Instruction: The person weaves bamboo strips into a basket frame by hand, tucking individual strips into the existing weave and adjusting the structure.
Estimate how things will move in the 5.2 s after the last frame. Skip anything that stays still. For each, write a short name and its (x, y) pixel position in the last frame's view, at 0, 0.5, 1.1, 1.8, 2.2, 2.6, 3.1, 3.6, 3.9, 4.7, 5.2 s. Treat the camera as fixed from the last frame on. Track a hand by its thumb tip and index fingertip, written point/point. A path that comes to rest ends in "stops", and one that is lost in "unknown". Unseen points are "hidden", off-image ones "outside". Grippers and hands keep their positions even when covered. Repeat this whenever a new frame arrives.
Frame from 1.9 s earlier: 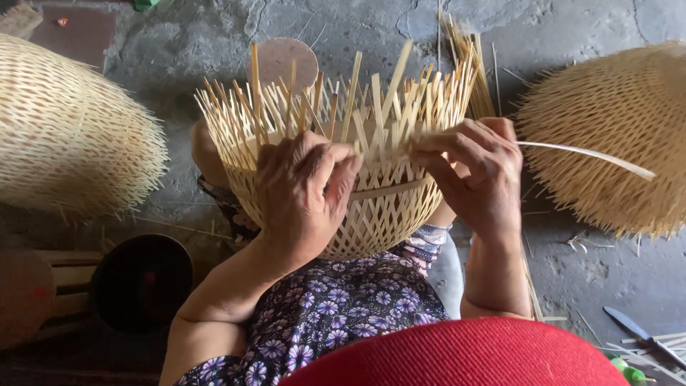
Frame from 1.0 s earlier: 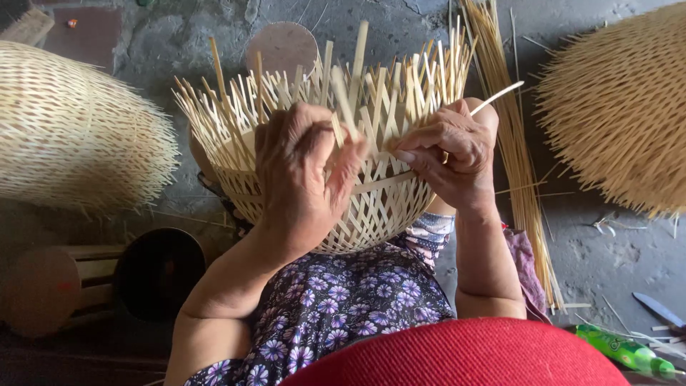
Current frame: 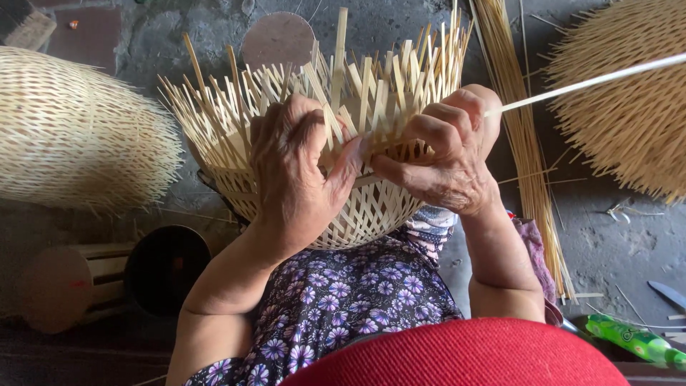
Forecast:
long thin bamboo weaving strip: (536, 99) (531, 105) (485, 92) (497, 113) (496, 99) (510, 111) (491, 114) (491, 85) (481, 87) (486, 86) (488, 88)
left hand: (363, 137)/(335, 133) (363, 139)/(332, 139) (329, 157)/(296, 151) (376, 216)/(369, 183) (374, 213)/(356, 179) (383, 222)/(368, 185) (385, 206)/(364, 175) (384, 207)/(363, 175) (382, 204)/(360, 174) (331, 151)/(314, 126) (338, 157)/(323, 139)
right hand: (372, 164)/(366, 168) (388, 157)/(390, 146) (390, 159)/(392, 152) (380, 168)/(377, 150) (383, 172)/(378, 149) (406, 173)/(402, 150) (392, 178)/(391, 162) (392, 172)/(400, 162) (386, 176)/(399, 163) (403, 163)/(412, 161) (402, 161)/(411, 159)

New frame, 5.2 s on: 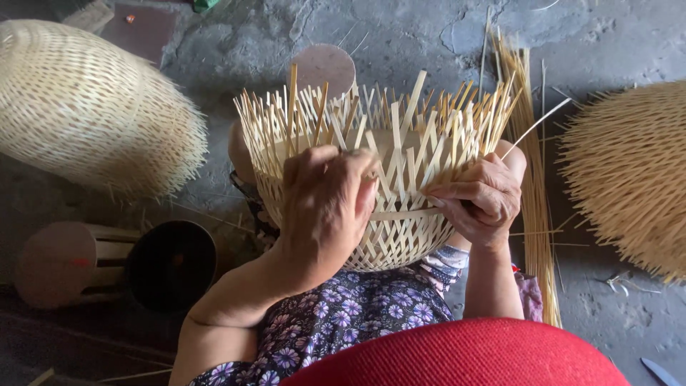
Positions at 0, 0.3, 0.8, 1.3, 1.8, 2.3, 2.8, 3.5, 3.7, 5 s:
unfinished woven bamboo basket: (375, 177) (373, 182) (384, 192) (365, 193) (358, 179) (357, 161) (360, 173) (345, 197) (320, 153) (364, 167)
long thin bamboo weaving strip: (520, 140) (518, 143) (520, 182) (561, 208) (551, 197) hidden hidden (516, 175) (486, 57) (524, 156)
left hand: (375, 179)/(369, 160) (382, 176)/(347, 110) (393, 204)/(382, 199) (414, 191)/(406, 175) (420, 176)/(417, 164) (444, 183)/(437, 134) (444, 184)/(440, 128) (412, 173)/(426, 130) (321, 172)/(278, 147) (386, 209)/(380, 185)
right hand: (429, 193)/(440, 192) (431, 198)/(436, 195) (417, 177)/(421, 168) (403, 137)/(410, 127) (386, 130)/(394, 118) (382, 128)/(389, 116) (374, 114)/(383, 103) (367, 131)/(379, 120) (394, 155)/(399, 145) (409, 198)/(415, 194)

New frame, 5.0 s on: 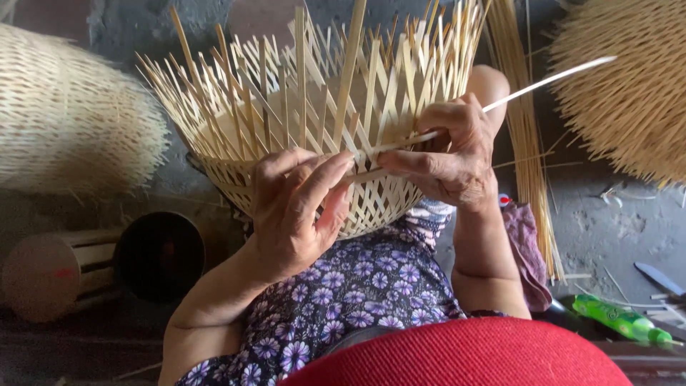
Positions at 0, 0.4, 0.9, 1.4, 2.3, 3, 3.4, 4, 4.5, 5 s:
unfinished woven bamboo basket: (327, 134) (330, 131) (331, 132) (332, 125) (318, 127) (333, 138) (338, 141) (344, 140) (336, 140) (334, 144)
long thin bamboo weaving strip: (502, 101) (505, 102) (530, 132) (561, 129) (561, 129) (561, 129) (564, 134) (554, 193) (553, 193) (541, 206)
left hand: (356, 179)/(340, 156) (367, 202)/(352, 187) (191, 155)/(151, 125) (169, 136)/(192, 95) (178, 131)/(211, 114) (207, 140)/(208, 142) (364, 167)/(355, 138) (363, 165)/(358, 143) (360, 166)/(349, 147) (362, 165)/(351, 152)
right hand: (381, 163)/(385, 158) (383, 168)/(381, 156) (507, 129)/(507, 121) (501, 111)/(485, 65) (454, 109)/(505, 73) (473, 120)/(482, 77) (432, 127)/(447, 105) (391, 132)/(403, 103) (380, 149)/(385, 119) (383, 154)/(388, 125)

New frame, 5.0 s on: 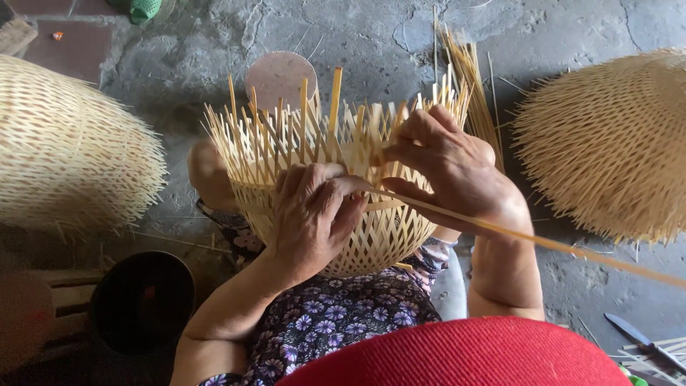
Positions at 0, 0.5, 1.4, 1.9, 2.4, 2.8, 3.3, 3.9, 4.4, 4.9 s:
long thin bamboo weaving strip: (514, 234) (513, 221) (466, 164) (536, 134) (478, 137) (470, 132) stops
left hand: (365, 196)/(357, 183) (365, 195)/(359, 180) (362, 179)/(352, 171) (365, 170)/(351, 166) (378, 157)/(351, 161) (349, 166)/(329, 138) (379, 258)/(376, 202) (383, 209)/(361, 174) (376, 210)/(354, 173) (387, 243)/(361, 189)
right hand: (384, 186)/(388, 162) (377, 174)/(397, 165) (375, 181)/(377, 174) (404, 160)/(411, 156) (400, 171)/(407, 167) (393, 179)/(393, 171) (391, 186)/(391, 175) (400, 176)/(401, 169) (389, 199)/(386, 183) (401, 178)/(406, 166)

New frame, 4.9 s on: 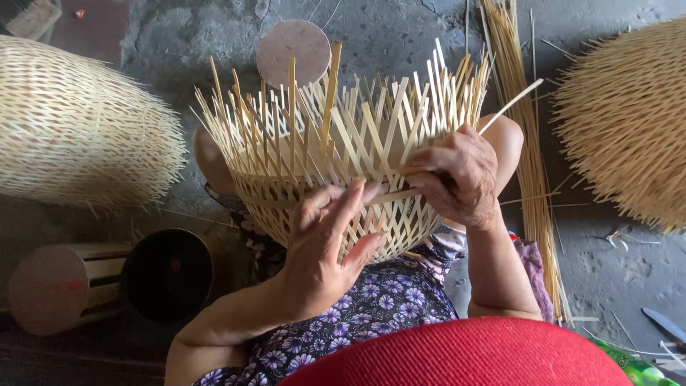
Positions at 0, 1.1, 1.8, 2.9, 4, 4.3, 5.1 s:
unfinished woven bamboo basket: (345, 163) (343, 170) (344, 173) (343, 177) (347, 172) (346, 165) (337, 167)
long thin bamboo weaving strip: (493, 118) (490, 123) (485, 123) (482, 120) (487, 118) (496, 110) (546, 165)
left hand: (389, 238)/(354, 185) (387, 244)/(347, 190) (387, 215)/(352, 171) (350, 162)/(332, 153) (384, 160)/(376, 140) (383, 178)/(380, 150) (201, 172)/(215, 137)
right hand: (404, 170)/(408, 158) (404, 174)/(411, 169) (410, 173)/(419, 170) (409, 169)/(422, 170) (406, 169)/(414, 168) (411, 161)/(414, 157) (493, 152)/(489, 108)

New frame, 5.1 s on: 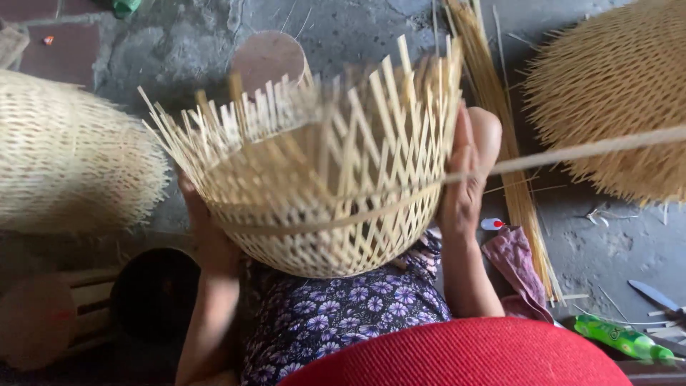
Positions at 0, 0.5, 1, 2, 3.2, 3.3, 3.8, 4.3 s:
long thin bamboo weaving strip: (520, 163) (513, 172) (521, 187) (521, 204) (518, 217) (517, 212) (519, 229) (511, 256)
left hand: (184, 189)/(198, 153) (307, 197)/(297, 185) (350, 200)/(334, 186) (344, 197)/(330, 190) (346, 198)/(325, 191) stops
right hand: (470, 154)/(463, 112) (400, 164)/(407, 151) (373, 168)/(384, 151) (359, 179)/(366, 155) (347, 190)/(351, 165) (342, 193)/(347, 169) (342, 180)/(348, 161) (345, 188)/(354, 174)

